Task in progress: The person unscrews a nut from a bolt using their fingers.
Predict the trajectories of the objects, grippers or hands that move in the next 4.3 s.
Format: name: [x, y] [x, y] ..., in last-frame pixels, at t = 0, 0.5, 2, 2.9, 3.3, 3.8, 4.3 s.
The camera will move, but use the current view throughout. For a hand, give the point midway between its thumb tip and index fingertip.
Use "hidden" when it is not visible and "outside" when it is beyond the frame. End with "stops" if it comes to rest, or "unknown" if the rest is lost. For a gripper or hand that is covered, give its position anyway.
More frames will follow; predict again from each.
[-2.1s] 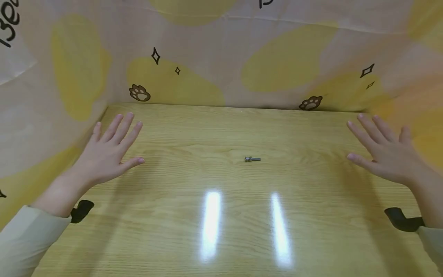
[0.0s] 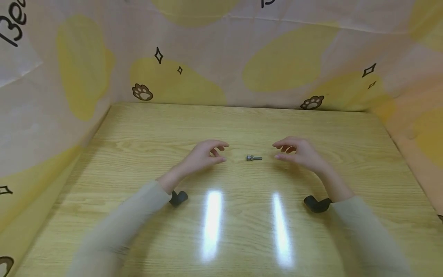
silver metal bolt: [255, 158] [255, 158] [253, 155] stops
left hand: [224, 153] [239, 155] [248, 156] [247, 152] [244, 153] stops
right hand: [272, 152] [259, 154] [248, 157] [251, 151] [249, 146] [247, 150] [248, 151]

